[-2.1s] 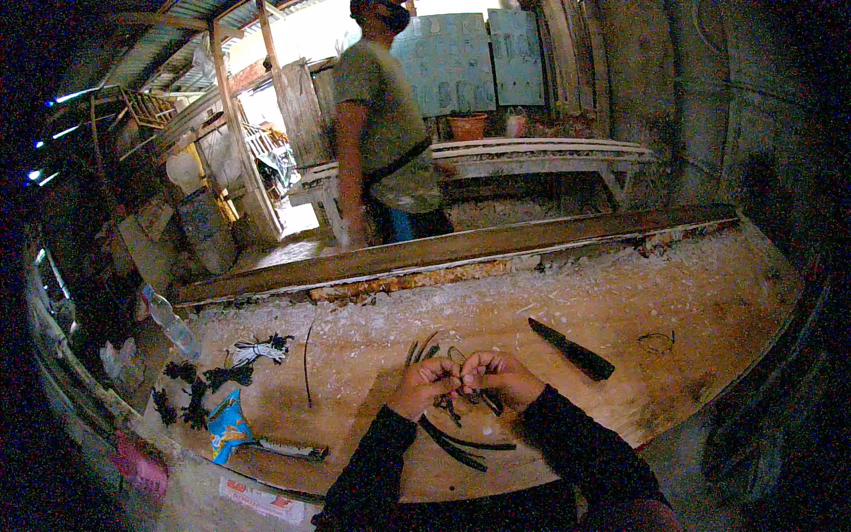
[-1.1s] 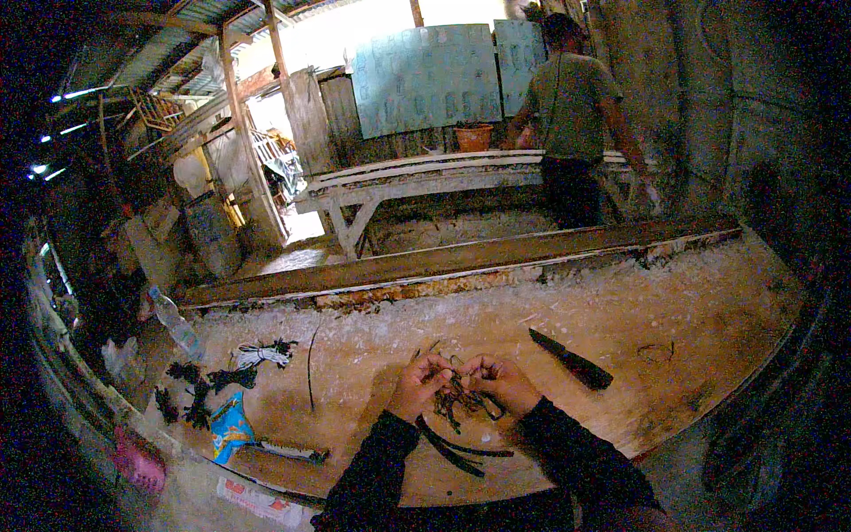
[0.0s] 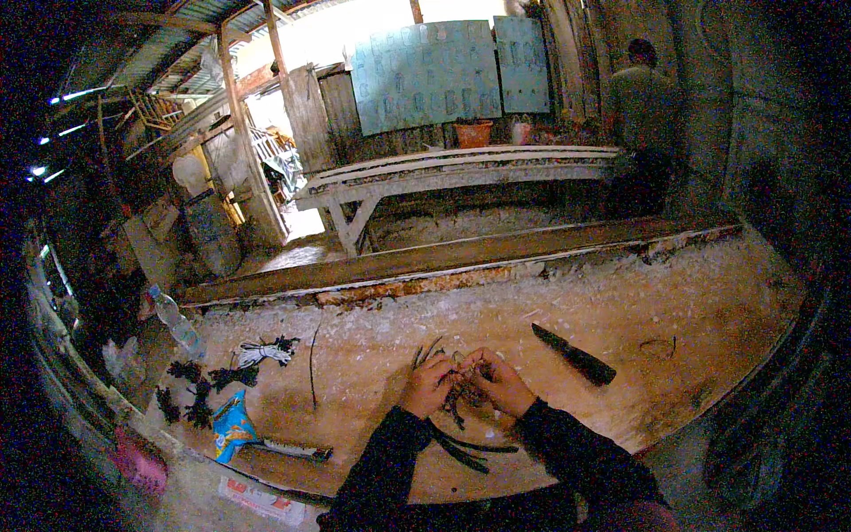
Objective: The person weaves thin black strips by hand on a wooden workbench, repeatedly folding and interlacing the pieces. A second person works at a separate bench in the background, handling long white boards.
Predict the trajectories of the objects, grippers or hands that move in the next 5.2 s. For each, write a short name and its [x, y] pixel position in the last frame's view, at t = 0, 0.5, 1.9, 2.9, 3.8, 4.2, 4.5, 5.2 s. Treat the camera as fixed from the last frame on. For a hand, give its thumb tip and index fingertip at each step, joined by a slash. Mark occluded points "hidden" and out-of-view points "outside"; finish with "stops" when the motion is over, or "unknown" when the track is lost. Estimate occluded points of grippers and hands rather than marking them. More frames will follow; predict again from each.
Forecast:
thin dark cord piece: [461, 374] [464, 371] [479, 356] [451, 362] [474, 368] [490, 373] [465, 359] [439, 379]
left hand: [458, 378]/[458, 370] [446, 373]/[456, 361] [479, 385]/[471, 359] [430, 354]/[422, 360] [478, 388]/[462, 386] [489, 397]/[469, 391] [448, 364]/[438, 364] [426, 357]/[418, 357]
right hand: [467, 373]/[467, 368] [470, 380]/[474, 376] [475, 363]/[484, 361] [478, 376]/[467, 369] [475, 368]/[483, 347] [495, 356]/[494, 339] [491, 357]/[490, 352] [457, 410]/[450, 403]

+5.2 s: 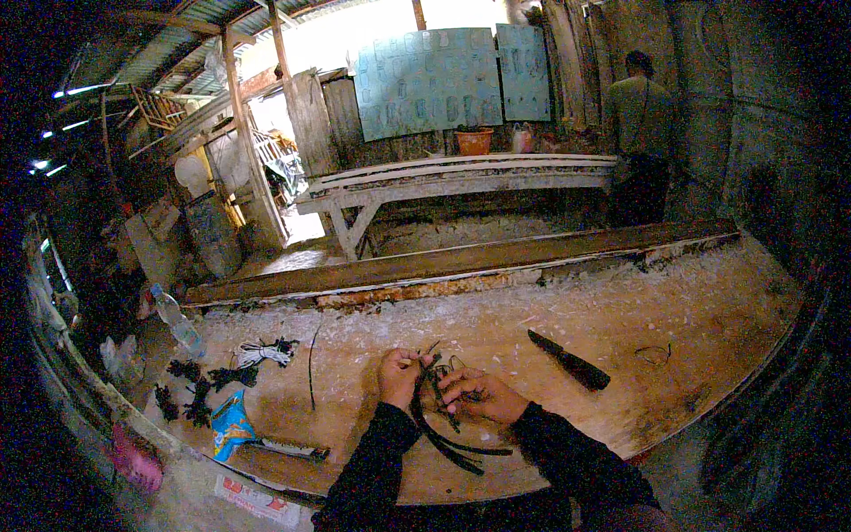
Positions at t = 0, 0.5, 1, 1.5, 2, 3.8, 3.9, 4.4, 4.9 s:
thin dark cord piece: [436, 382] [460, 371] [474, 371] [441, 375] [442, 377] [442, 382] [445, 380] [483, 381] [461, 362]
left hand: [423, 361]/[416, 360] [452, 378]/[441, 374] [469, 395]/[453, 393] [425, 353]/[415, 354] [430, 361]/[428, 356] [431, 370]/[429, 366] [436, 370]/[435, 365] [474, 411]/[471, 403] [442, 367]/[431, 369]
right hand: [454, 412]/[447, 406] [466, 381]/[473, 378] [488, 351]/[484, 347] [460, 397]/[454, 390] [459, 405]/[458, 398] [460, 411]/[456, 404] [463, 399]/[465, 395] [488, 360]/[494, 355] [479, 368]/[476, 358]

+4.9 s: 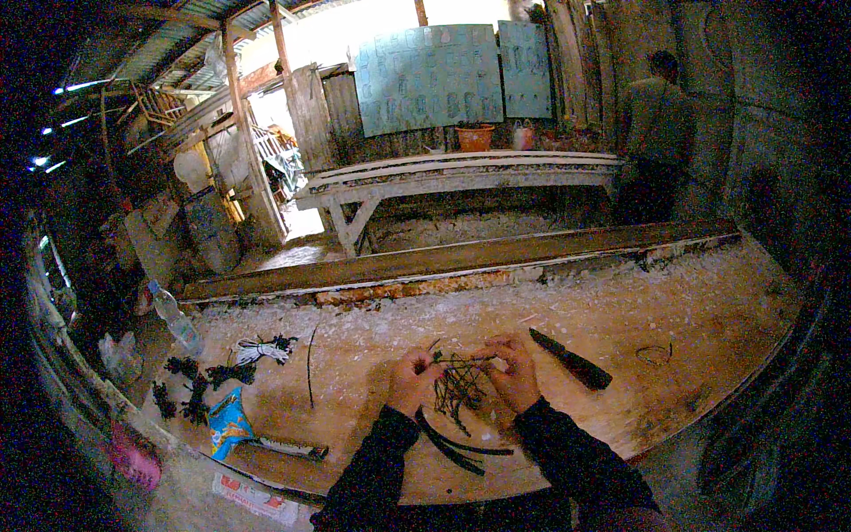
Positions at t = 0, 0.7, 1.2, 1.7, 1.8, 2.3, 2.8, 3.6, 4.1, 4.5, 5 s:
thin dark cord piece: [463, 360] [436, 380] [474, 375] [476, 368] [463, 364] [433, 380] [441, 378] [484, 379] [488, 372] [448, 364] [436, 379]
left hand: [443, 365]/[432, 367] [430, 359]/[428, 357] [464, 391]/[456, 385] [467, 387]/[453, 386] [455, 372]/[442, 371] [425, 355]/[419, 354] [435, 364]/[434, 359] [483, 409]/[476, 404] [487, 400]/[474, 395] [429, 357]/[421, 359] [423, 357]/[423, 357]
right hand: [480, 366]/[477, 356] [456, 409]/[449, 401] [483, 364]/[486, 363] [486, 355]/[482, 346] [484, 359]/[482, 350] [449, 410]/[443, 398] [453, 405]/[454, 398] [486, 361]/[486, 356] [491, 355]/[488, 348] [469, 377]/[468, 369] [449, 411]/[442, 400]

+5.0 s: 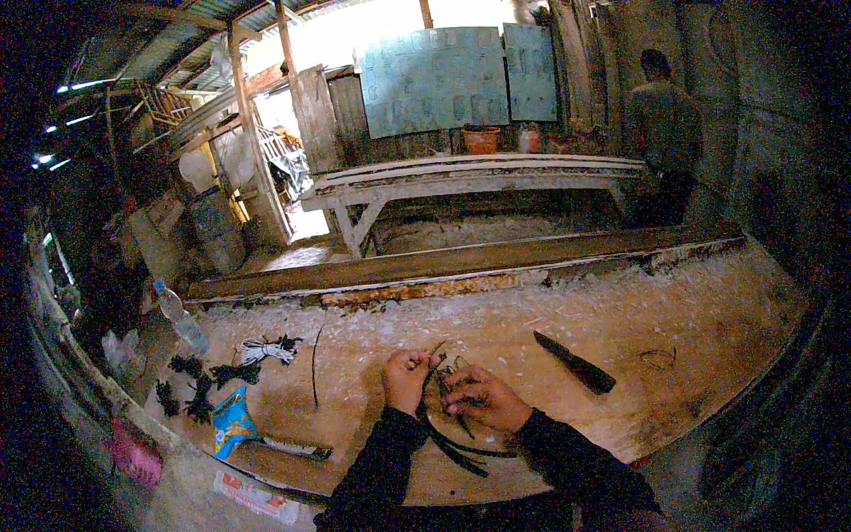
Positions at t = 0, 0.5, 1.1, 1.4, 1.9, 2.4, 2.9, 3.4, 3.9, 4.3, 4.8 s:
thin dark cord piece: [440, 380] [452, 376] [476, 372] [488, 378] [486, 373] [438, 380] [444, 379] [482, 372] [495, 376] [466, 361] [458, 366]
left hand: [427, 359]/[427, 359] [445, 366]/[442, 365] [467, 385]/[463, 385] [481, 405]/[478, 402] [481, 394]/[472, 392] [426, 356]/[418, 355] [432, 361]/[432, 359] [474, 390]/[474, 387] [493, 411]/[491, 408] [447, 363]/[446, 361] [434, 360]/[430, 361]
right hand: [453, 413]/[447, 402] [467, 393]/[471, 390] [489, 367]/[495, 366] [492, 363]/[500, 361] [500, 362]/[491, 351] [454, 409]/[447, 401] [457, 413]/[453, 407] [493, 368]/[495, 364] [497, 355]/[497, 350] [486, 365]/[490, 359] [475, 371]/[478, 374]

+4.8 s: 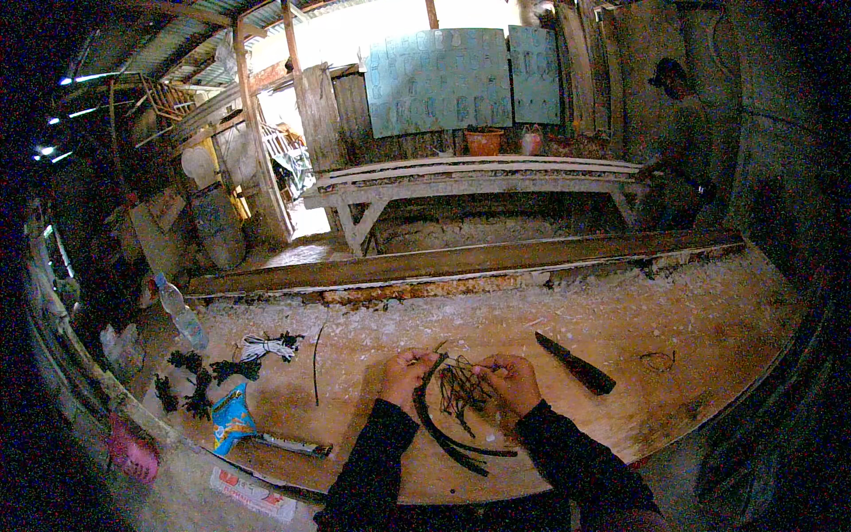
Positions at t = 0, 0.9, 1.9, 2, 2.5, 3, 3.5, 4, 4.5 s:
thin dark cord piece: [460, 366] [471, 380] [483, 369] [480, 370] [459, 389] [464, 384] [462, 381] [462, 379] [458, 391]
long tapered black strip: [422, 404] [422, 404] [419, 389] [423, 386] [443, 387] [448, 384] [434, 383] [433, 383] [447, 384]
left hand: [436, 359]/[432, 360] [429, 355]/[425, 356] [426, 368]/[417, 371] [424, 357]/[419, 363] [440, 355]/[440, 360] [447, 361]/[451, 364] [429, 353]/[438, 359] [427, 348]/[432, 354] [442, 355]/[443, 358]
right hand: [477, 371]/[480, 374] [471, 385]/[476, 386] [486, 365]/[489, 365] [481, 369]/[483, 367] [462, 395]/[460, 392] [462, 389]/[458, 378] [462, 389]/[464, 372] [463, 387]/[461, 378] [457, 398]/[457, 386]

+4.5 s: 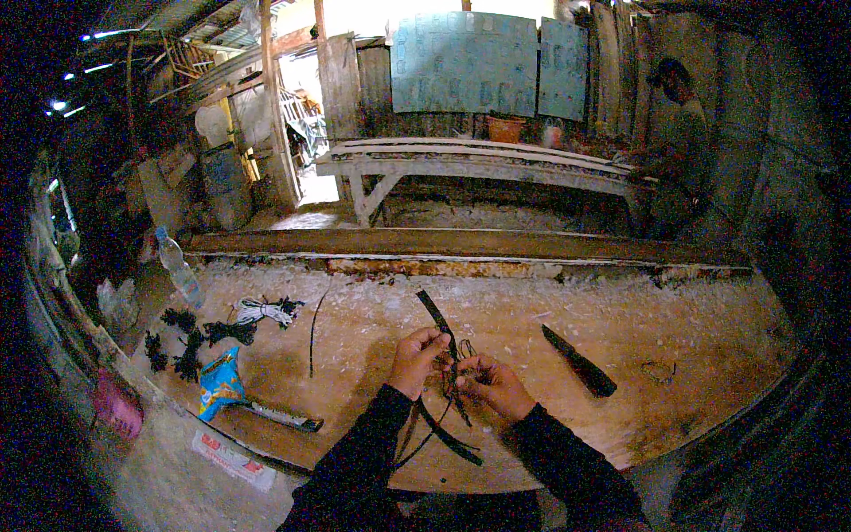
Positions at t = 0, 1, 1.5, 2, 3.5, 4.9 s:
thin dark cord piece: [460, 376] [477, 366] [475, 364] [473, 363] [484, 361] [486, 362]
long tapered black strip: [453, 368] [473, 363] [470, 361] [469, 360] [474, 355] [477, 350]
left hand: [447, 337]/[448, 340] [467, 361]/[471, 347] stops
right hand: [459, 383]/[459, 371] [474, 368]/[482, 362] [470, 373]/[477, 362] [472, 368]/[474, 358] [485, 358]/[487, 357] [479, 361]/[488, 367]

